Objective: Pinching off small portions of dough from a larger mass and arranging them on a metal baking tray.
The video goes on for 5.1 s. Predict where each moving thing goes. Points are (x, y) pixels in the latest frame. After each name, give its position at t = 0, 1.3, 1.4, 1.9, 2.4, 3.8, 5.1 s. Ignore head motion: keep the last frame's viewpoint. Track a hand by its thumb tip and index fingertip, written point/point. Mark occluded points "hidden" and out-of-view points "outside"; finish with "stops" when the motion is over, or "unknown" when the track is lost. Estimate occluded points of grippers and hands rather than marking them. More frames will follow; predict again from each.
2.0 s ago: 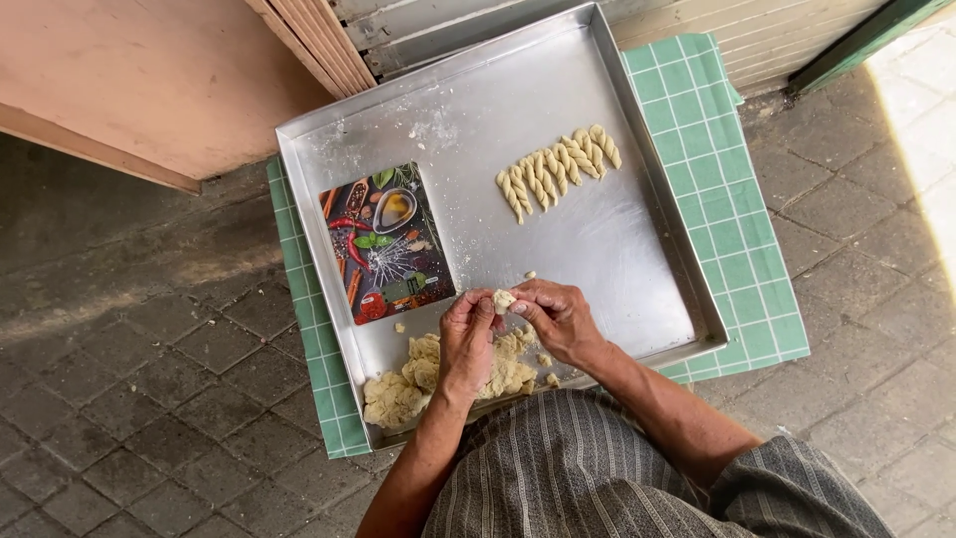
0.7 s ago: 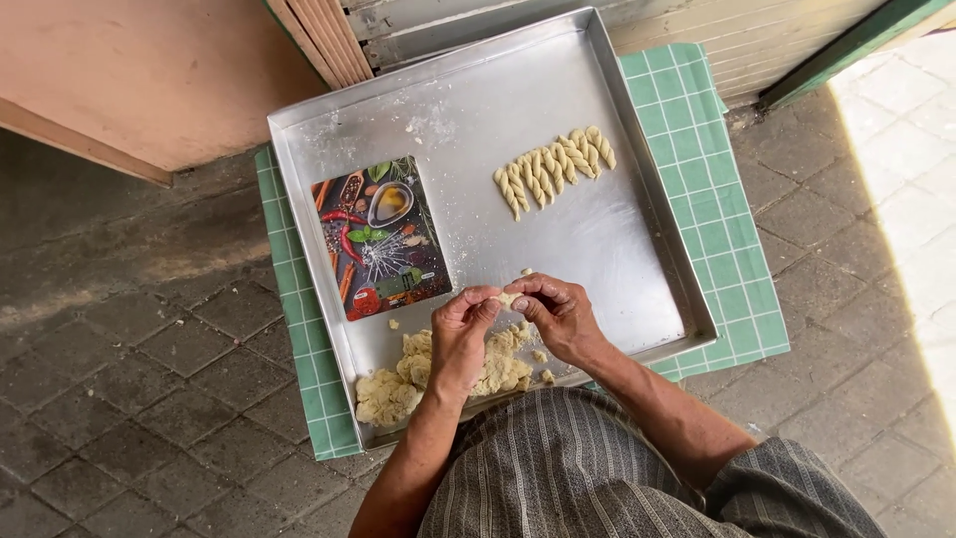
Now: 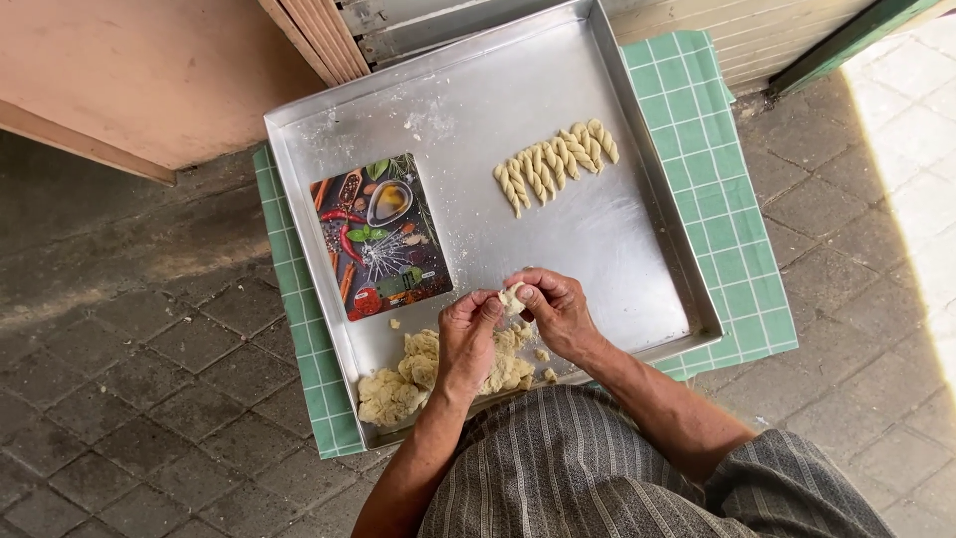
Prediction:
left hand: (499, 298)/(510, 306) (524, 293)/(523, 293) (523, 291)/(512, 283) (496, 296)/(500, 308) (499, 311)/(505, 311) (501, 296)/(515, 304) (491, 297)/(498, 296)
right hand: (517, 286)/(506, 284) (539, 281)/(524, 287) (516, 295)/(514, 289) (505, 321)/(516, 277) (512, 311)/(510, 305) (524, 298)/(522, 289) (501, 302)/(501, 296)

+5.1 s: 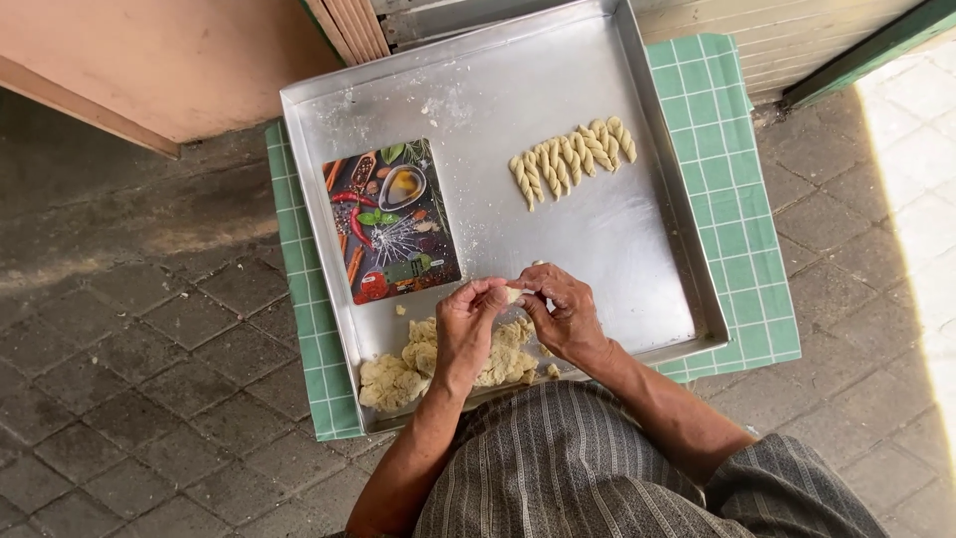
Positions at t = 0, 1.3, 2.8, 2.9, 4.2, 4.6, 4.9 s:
small piece of pale dough: (514, 294) (529, 304) (527, 290) (532, 290) (537, 303) (533, 286) (542, 290)
left hand: (504, 286)/(509, 286) (514, 290)/(521, 300) (511, 285)/(521, 287) (520, 289)/(528, 285) (524, 293)/(533, 318) (526, 291)/(535, 294) (534, 295)/(538, 288)
right hand: (512, 292)/(513, 286) (527, 314)/(533, 288) (531, 288)/(526, 291) (536, 286)/(529, 296) (544, 309)/(539, 298) (542, 289)/(548, 293) (548, 292)/(551, 287)

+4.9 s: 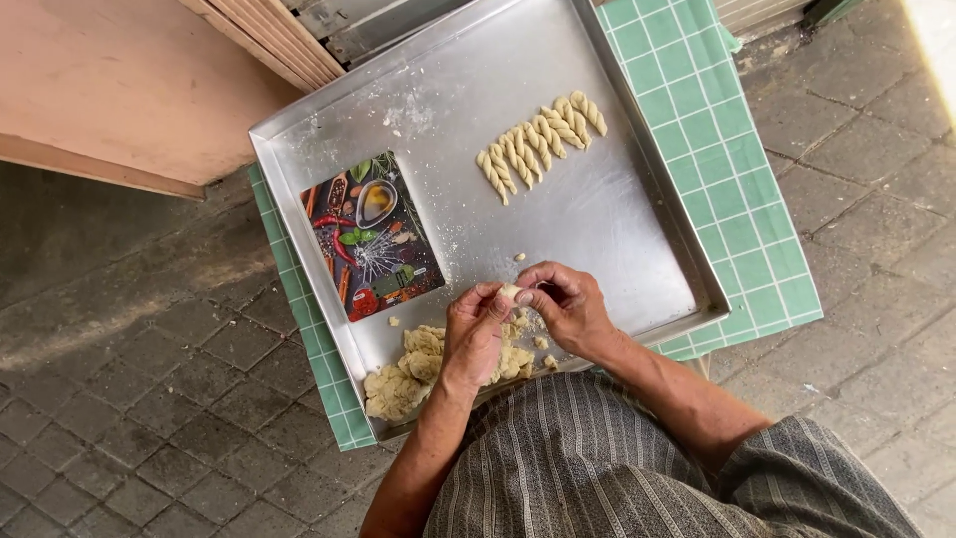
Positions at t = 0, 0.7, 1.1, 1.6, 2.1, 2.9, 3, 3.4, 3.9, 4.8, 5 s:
small piece of pale dough: (509, 291) (506, 295) (488, 286) (482, 293) (493, 288) (498, 289) (497, 286) (492, 289) (484, 286) (493, 285) (494, 280)
left hand: (503, 297)/(509, 288) (506, 304)/(507, 293) (481, 292)/(497, 290) (470, 295)/(482, 287) (481, 290)/(490, 288) (484, 294)/(495, 307) (488, 291)/(497, 307) (487, 295)/(488, 289) (472, 301)/(484, 281) (482, 294)/(485, 288) (486, 290)/(484, 268)
right hand: (512, 294)/(516, 288) (508, 290)/(507, 302) (494, 289)/(491, 291) (490, 285)/(489, 282) (489, 292)/(489, 299) (497, 287)/(499, 273) (507, 281)/(502, 279) (492, 287)/(491, 292) (493, 283)/(485, 279) (502, 273)/(501, 270) (491, 290)/(487, 283)

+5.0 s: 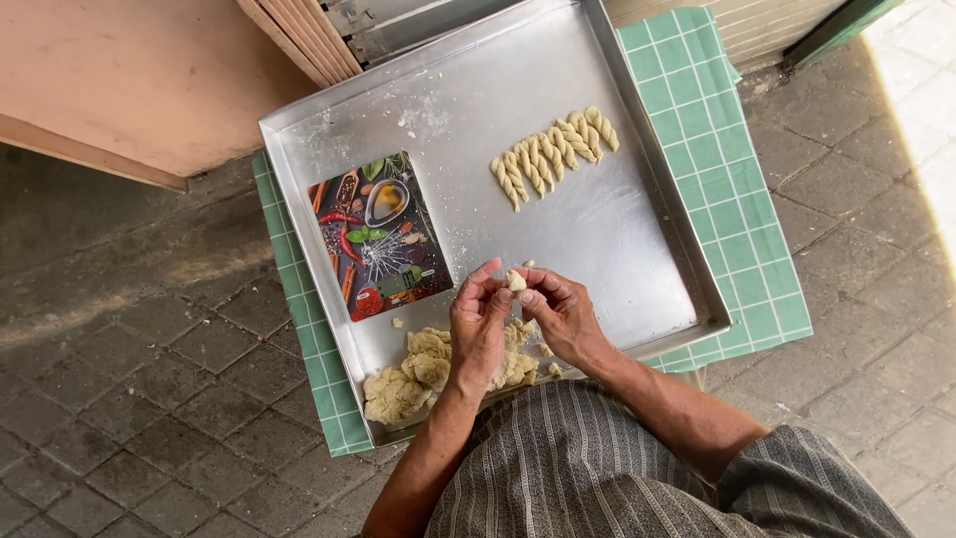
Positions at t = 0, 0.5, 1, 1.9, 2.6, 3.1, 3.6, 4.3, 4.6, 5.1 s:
small piece of pale dough: (515, 281) (520, 284) (492, 299) (497, 304) (516, 300) (507, 301) (498, 297) (493, 285) (492, 307) (501, 287)
left hand: (508, 290)/(504, 269) (499, 285)/(527, 290) (475, 291)/(501, 294) (462, 295)/(494, 314) (498, 288)/(517, 315) (491, 296)/(504, 302) (489, 306)/(498, 294) (479, 287)/(493, 289) (473, 288)/(486, 302) (481, 289)/(491, 291)
right hand: (515, 289)/(508, 283) (507, 296)/(515, 276) (488, 307)/(491, 301) (493, 310)/(493, 298) (516, 310)/(515, 305) (509, 309)/(501, 299) (501, 293)/(495, 289) (488, 295)/(491, 288) (488, 311)/(490, 273) (512, 285)/(510, 259)

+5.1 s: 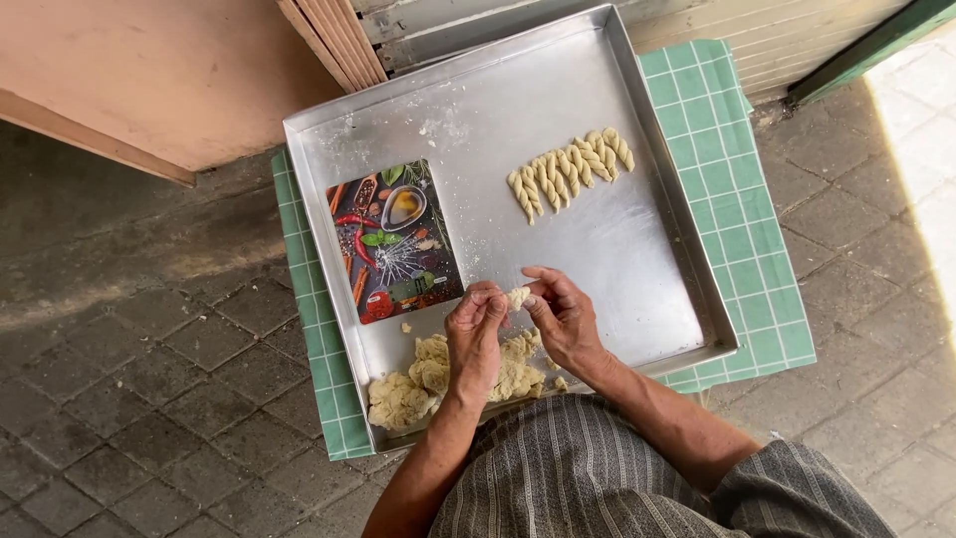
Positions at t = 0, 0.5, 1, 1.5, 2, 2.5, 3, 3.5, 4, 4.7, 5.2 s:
small piece of pale dough: (518, 297) (521, 310) (531, 317) (516, 303) (511, 306) (512, 311) (516, 298) (521, 305) (528, 314) (506, 309) (504, 299)
left hand: (499, 298)/(508, 301) (507, 307)/(519, 307) (498, 313)/(523, 335) (505, 313)/(508, 283) (490, 303)/(504, 301) (493, 306)/(502, 302) (506, 304)/(520, 294) (526, 312)/(531, 295) (525, 327)/(527, 296) (489, 311)/(506, 308) (493, 300)/(501, 298)
right hand: (529, 296)/(528, 270) (519, 313)/(519, 316) (535, 319)/(532, 308) (527, 303)/(513, 300) (524, 304)/(508, 321) (521, 312)/(527, 286) (524, 300)/(525, 294) (523, 309)/(525, 300) (529, 305)/(525, 324) (514, 303)/(510, 310) (515, 310)/(514, 304)

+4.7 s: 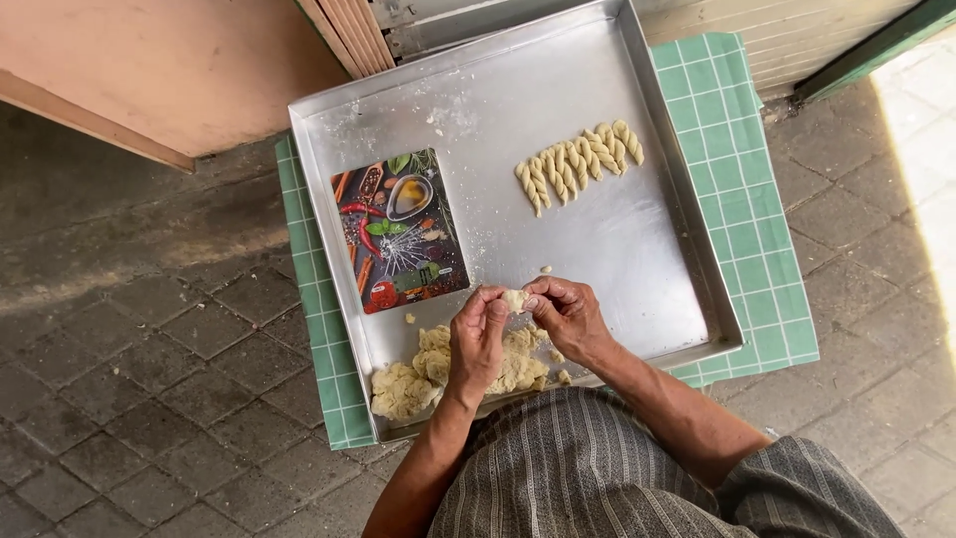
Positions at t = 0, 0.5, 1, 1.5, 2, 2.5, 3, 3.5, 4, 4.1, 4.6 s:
small piece of pale dough: (515, 300) (513, 291) (522, 284) (536, 289) (531, 297) (531, 300) (533, 305) (537, 302) (544, 297) (540, 303) (540, 290)
left hand: (499, 302)/(515, 299) (502, 291)/(510, 290) (520, 291)/(521, 278) (523, 293)/(520, 278) (524, 299)/(534, 293) (516, 297)/(522, 295) (521, 295)/(524, 290) (525, 299)/(546, 307) (525, 304)/(539, 298) (519, 299)/(531, 299) (528, 292)/(532, 293)
right hand: (523, 295)/(519, 302) (524, 302)/(522, 296) (536, 288)/(529, 282) (549, 280)/(547, 277) (530, 297)/(531, 301) (535, 300)/(537, 297) (538, 297)/(544, 280) (535, 298)/(534, 294) (550, 293)/(544, 288) (548, 300)/(545, 268) (547, 294)/(546, 307)

